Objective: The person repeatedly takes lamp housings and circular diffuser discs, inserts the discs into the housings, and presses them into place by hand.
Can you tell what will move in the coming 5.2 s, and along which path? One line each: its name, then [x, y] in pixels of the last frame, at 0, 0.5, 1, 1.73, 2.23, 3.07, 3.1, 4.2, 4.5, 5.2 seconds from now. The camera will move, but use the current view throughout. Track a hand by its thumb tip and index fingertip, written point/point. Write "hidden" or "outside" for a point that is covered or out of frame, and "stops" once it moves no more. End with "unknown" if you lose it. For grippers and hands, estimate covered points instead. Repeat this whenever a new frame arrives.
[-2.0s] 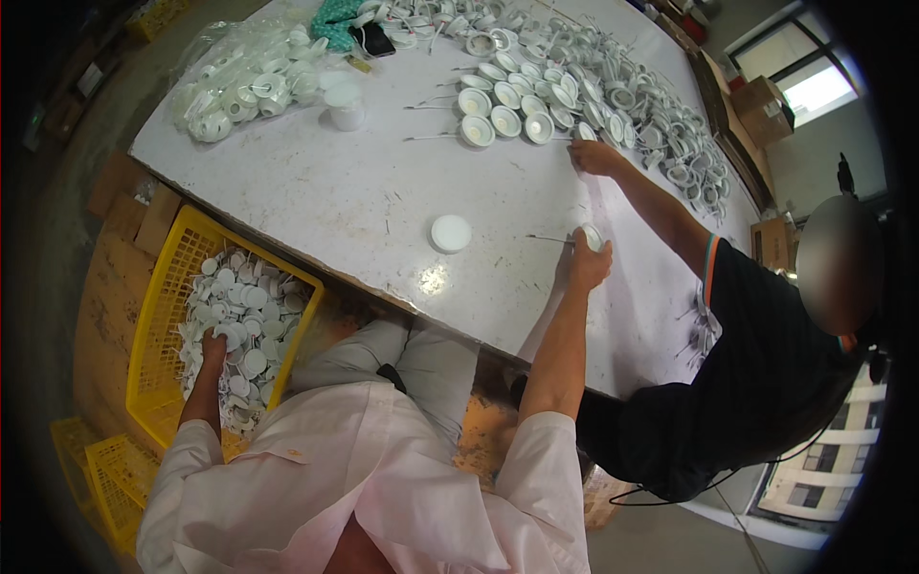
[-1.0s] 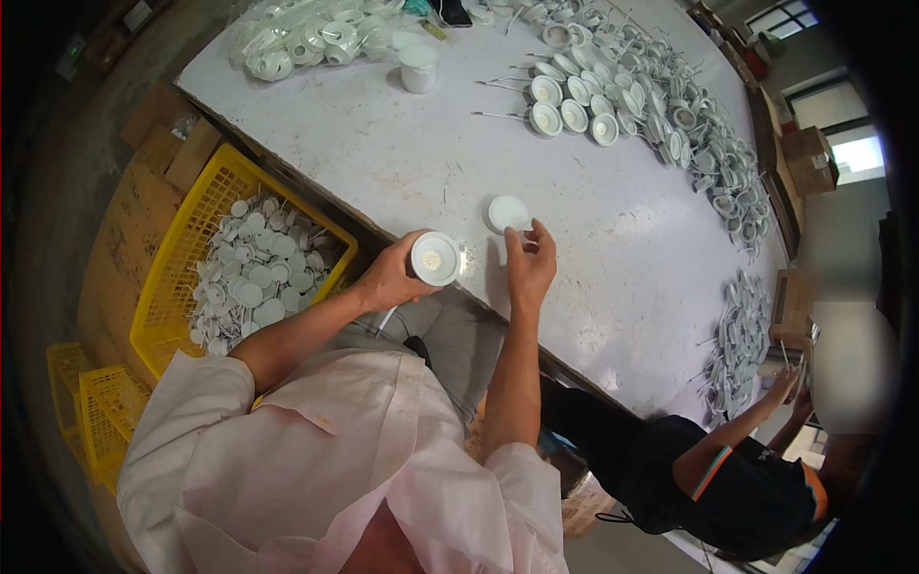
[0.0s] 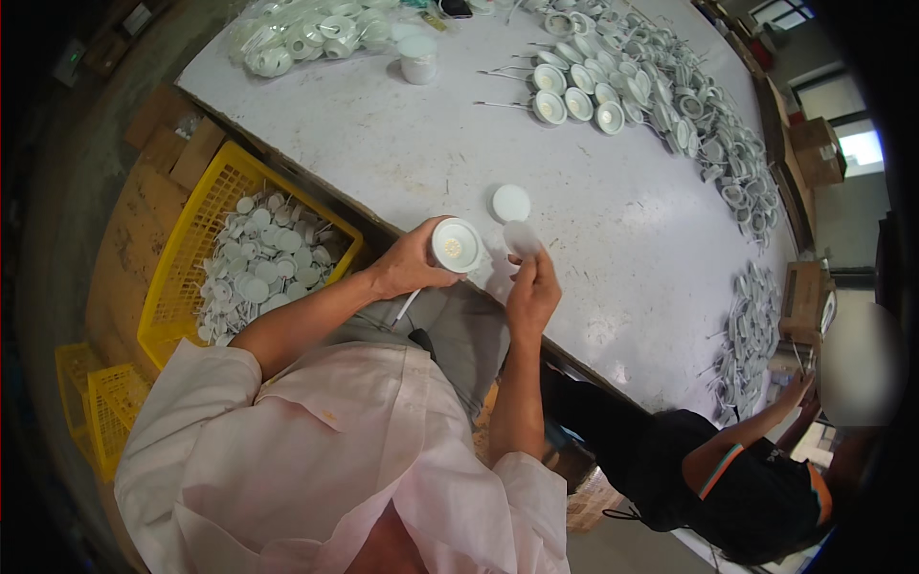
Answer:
white lamp housing with wire: [455, 245] [460, 249] [463, 252] [463, 260] [295, 251] hidden hidden hidden hidden hidden
white lamp housing with wire: hidden hidden hidden hidden [650, 239] [505, 246] [490, 247] [428, 246] [438, 241] [439, 244]
white diffuser disc: [521, 238] [461, 250] [464, 253] [464, 260] [295, 251] hidden hidden hidden hidden hidden
white diffuser disc: [511, 202] [511, 202] [511, 202] [511, 202] [511, 202] [511, 202] [511, 202] [538, 215] [517, 222] [473, 252]
left hand: [457, 277]/[460, 228] [465, 259]/[468, 233] [459, 251]/[468, 232] [462, 257]/[473, 239] [289, 238]/[290, 235] [432, 279]/[439, 232] [444, 279]/[450, 226] [430, 280]/[432, 233] [439, 273]/[442, 219] [441, 275]/[441, 219]
right hand: [526, 257]/[524, 242] [470, 291]/[468, 254] [463, 290]/[468, 257] [467, 290]/[469, 267] [632, 249]/[668, 260] [504, 264]/[554, 239] [485, 270]/[534, 237] [542, 224]/[539, 223] [528, 237]/[522, 224] [478, 252]/[480, 261]

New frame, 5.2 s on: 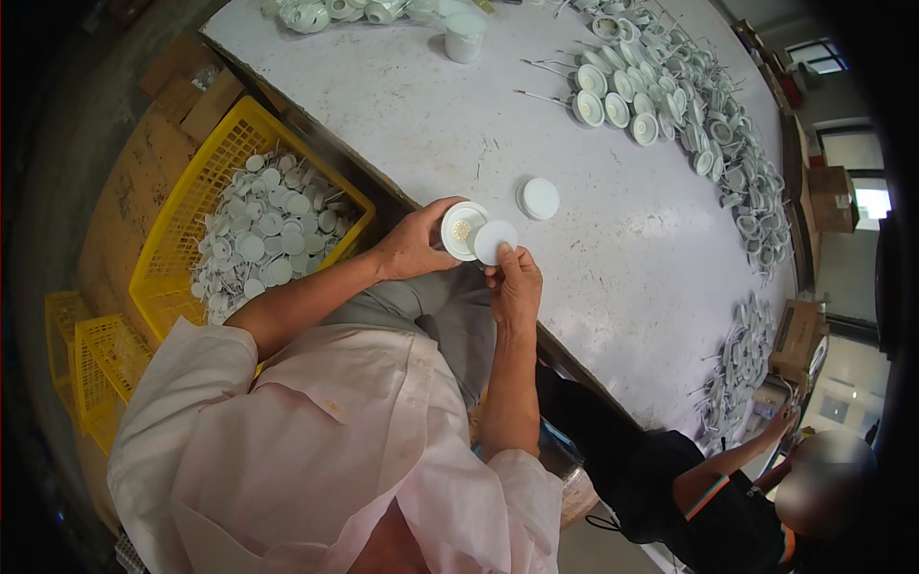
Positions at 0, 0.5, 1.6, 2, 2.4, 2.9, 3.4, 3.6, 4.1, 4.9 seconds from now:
white lamp housing with wire: [465, 230] [467, 237] [331, 209] [218, 267] hidden hidden hidden hidden hidden hidden
white lamp housing with wire: hidden hidden [667, 275] [656, 257] [629, 260] [445, 240] [430, 246] [437, 248] [462, 237] [470, 237]
white diffuser disc: [495, 243] [467, 237] [330, 209] [218, 267] hidden hidden hidden hidden hidden hidden
white diffuser disc: [540, 198] [540, 198] [540, 198] [540, 198] [540, 198] [540, 198] [547, 198] [557, 205] [547, 228] [521, 245]
left hand: [461, 262]/[469, 204] [462, 256]/[469, 209] [338, 213]/[333, 198] [233, 263]/[226, 260] [285, 236]/[287, 237] [445, 275]/[449, 214] [433, 281]/[436, 225] [438, 283]/[441, 227] [458, 269]/[472, 216] [463, 269]/[477, 218]
right hand: [501, 244]/[501, 253] [476, 240]/[486, 247] [634, 270]/[661, 286] [660, 257]/[672, 273] [610, 262]/[645, 265] [452, 262]/[490, 224] [546, 202]/[568, 200] [566, 208]/[569, 212] [557, 238]/[549, 233] [531, 258]/[522, 255]

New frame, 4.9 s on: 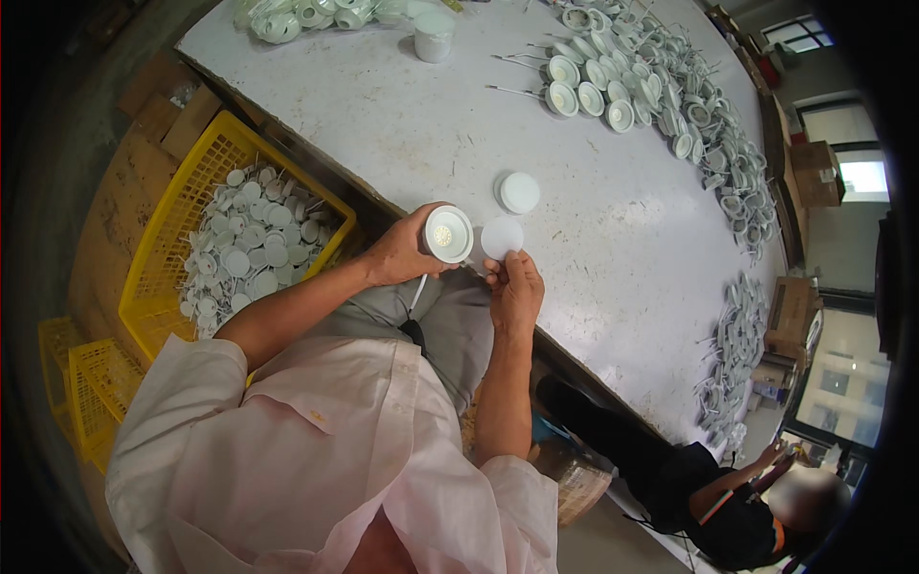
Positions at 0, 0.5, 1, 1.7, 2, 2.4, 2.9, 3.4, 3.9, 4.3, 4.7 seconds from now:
white lamp housing with wire: [448, 234] [453, 239] [452, 241] [458, 246] [451, 241] [290, 221] [245, 227] hidden hidden hidden hidden
white lamp housing with wire: hidden hidden [667, 293] [667, 293] [667, 293] [667, 293] [654, 286] [464, 228] [422, 235] [437, 237] [461, 233]
white diffuser disc: [501, 238] [454, 239] [452, 241] [458, 246] [453, 241] [289, 221] [244, 227] hidden hidden hidden hidden
white diffuser disc: [520, 192] [520, 192] [520, 192] [520, 192] [520, 192] [520, 192] [520, 192] [520, 192] [521, 191] [545, 206] [541, 228]
left hand: [444, 267]/[455, 214] [460, 255]/[463, 219] [451, 245]/[460, 220] [457, 249]/[465, 225] [447, 244]/[456, 220] [291, 217]/[286, 205] [257, 234]/[253, 224] [474, 266]/[467, 210] [435, 262]/[432, 224] [446, 267]/[445, 221] [463, 264]/[463, 211]
right hand: [513, 251]/[503, 249] [469, 275]/[471, 248] [454, 276]/[459, 251] [463, 280]/[466, 255] [460, 283]/[469, 253] [647, 311]/[656, 313] [619, 306]/[617, 306] [469, 271]/[470, 266] [528, 198]/[544, 201] [552, 215]/[546, 219] [548, 239]/[542, 235]

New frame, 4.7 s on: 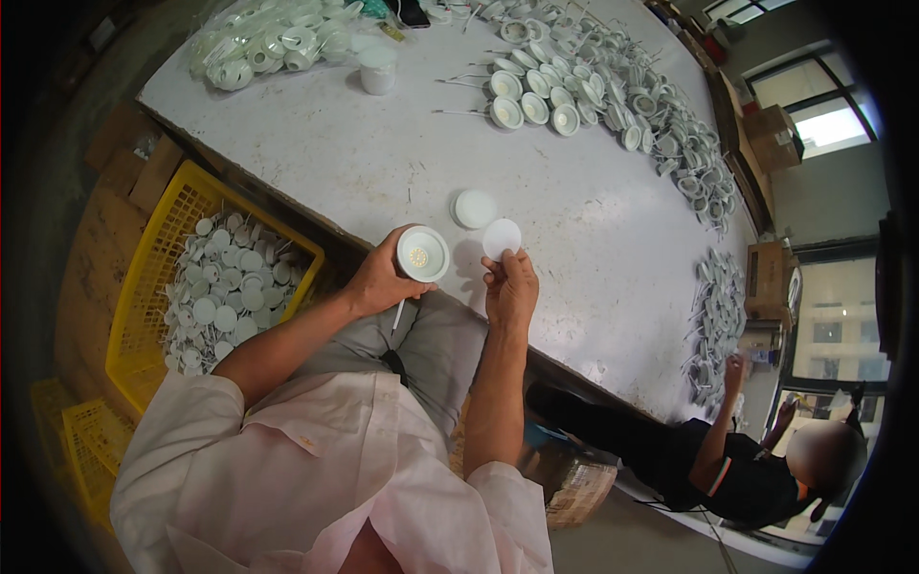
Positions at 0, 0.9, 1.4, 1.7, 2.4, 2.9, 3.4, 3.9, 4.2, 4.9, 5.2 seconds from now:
white lamp housing with wire: [422, 254] [430, 257] [448, 258] [382, 246] [215, 297] hidden hidden hidden hidden hidden hidden
white lamp housing with wire: hidden [632, 231] [632, 231] [632, 231] [611, 235] [452, 252] [389, 264] [392, 266] [398, 257] [413, 258] [418, 260]
white diffuser disc: [501, 240] [430, 257] [434, 259] [365, 248] [214, 298] hidden hidden hidden hidden hidden hidden
white diffuser disc: [475, 208] [475, 208] [475, 208] [475, 208] [475, 208] [475, 208] [476, 206] [502, 213] [492, 224] [474, 248] [437, 262]
left hand: [431, 284]/[424, 234] [432, 264]/[434, 235] [431, 257]/[438, 237] [369, 244]/[372, 224] [216, 299]/[215, 287] [409, 297]/[403, 240] [406, 291]/[390, 234] [409, 297]/[397, 238] [413, 286]/[404, 232] [420, 286]/[415, 235] [428, 289]/[423, 234]
right hand: [509, 249]/[503, 246] [432, 295]/[435, 264] [444, 291]/[444, 268] [495, 276]/[510, 259] [603, 262]/[605, 265] [455, 283]/[456, 284] [486, 217]/[507, 210] [514, 218]/[507, 221] [506, 232]/[496, 228] [488, 256]/[479, 255] [460, 282]/[458, 260]

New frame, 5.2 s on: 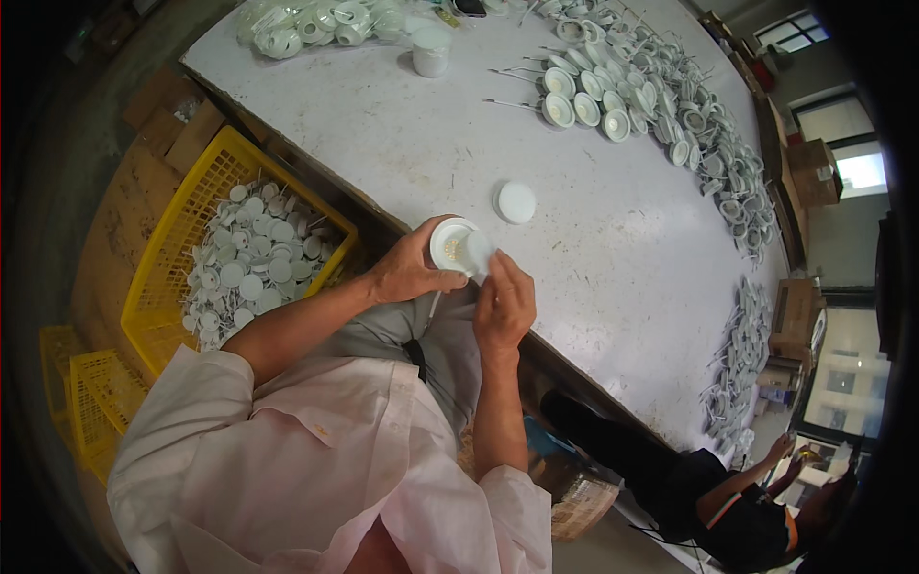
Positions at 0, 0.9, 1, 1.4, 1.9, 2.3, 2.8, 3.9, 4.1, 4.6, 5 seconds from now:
white lamp housing with wire: [457, 247] [452, 256] [451, 256] [427, 250] [265, 254] [219, 255] hidden hidden hidden hidden hidden
white lamp housing with wire: hidden hidden hidden [704, 329] [704, 329] [699, 326] [659, 302] [432, 252] [431, 265] [432, 261] [447, 256]
white diffuser disc: [475, 253] [452, 255] [452, 255] [419, 250] [262, 254] [217, 255] hidden hidden hidden hidden hidden
white diffuser disc: [517, 202] [517, 202] [517, 202] [517, 202] [517, 202] [517, 202] [517, 202] [517, 202] [520, 202] [547, 215] [548, 227]
left hand: [463, 279]/[463, 222] [452, 244]/[461, 229] [452, 245]/[461, 230] [417, 247]/[423, 225] [260, 257]/[257, 239] [210, 262]/[209, 247] [229, 257]/[229, 250] [441, 285]/[431, 232] [435, 291]/[427, 241] [435, 294]/[429, 242] [448, 287]/[443, 234]
right hand: [495, 277]/[497, 254] [453, 286]/[456, 267] [452, 286]/[455, 268] [486, 292]/[497, 270] [678, 315]/[690, 304] [664, 309]/[664, 306] [611, 333]/[616, 329] [513, 256]/[528, 247] [523, 206]/[553, 197] [555, 217]/[554, 216] [551, 243]/[551, 228]

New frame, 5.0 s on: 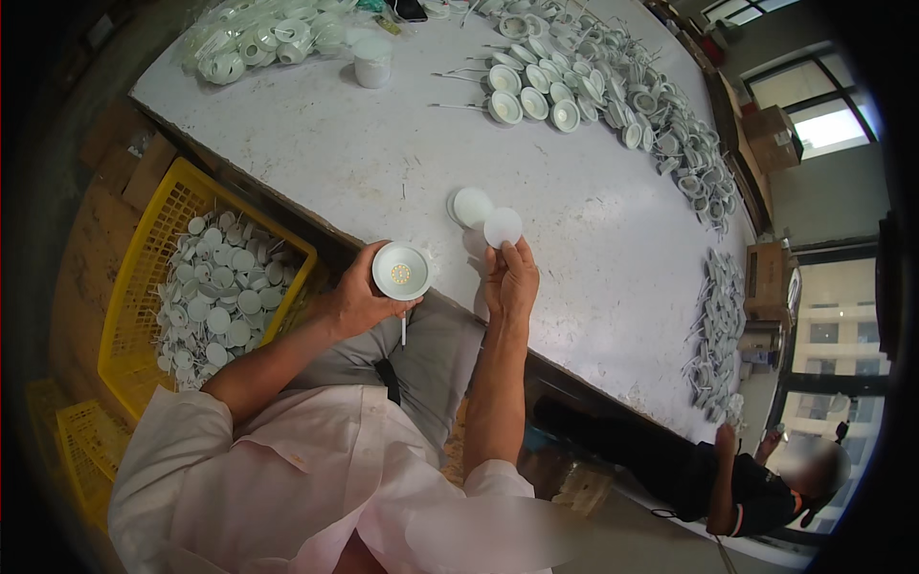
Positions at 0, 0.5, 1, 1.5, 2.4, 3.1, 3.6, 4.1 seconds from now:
white lamp housing with wire: [401, 271] [397, 268] [402, 268] [407, 275] [342, 272] hidden hidden hidden
white diffuser disc: [503, 227] [481, 261] [438, 270] [413, 273] [350, 269] hidden hidden hidden
left hand: [409, 300]/[398, 248] [408, 297]/[395, 241] [414, 300]/[404, 234] [416, 288]/[410, 244] [357, 279]/[349, 244] [194, 312]/[187, 300] [295, 335]/[293, 328] [356, 284]/[353, 275]
right hand: [508, 242]/[507, 227] [488, 260]/[484, 257] [447, 270]/[444, 263] [423, 274]/[433, 266] [440, 278]/[445, 276] [459, 353]/[463, 348] [452, 387]/[454, 383] [456, 383]/[458, 377]

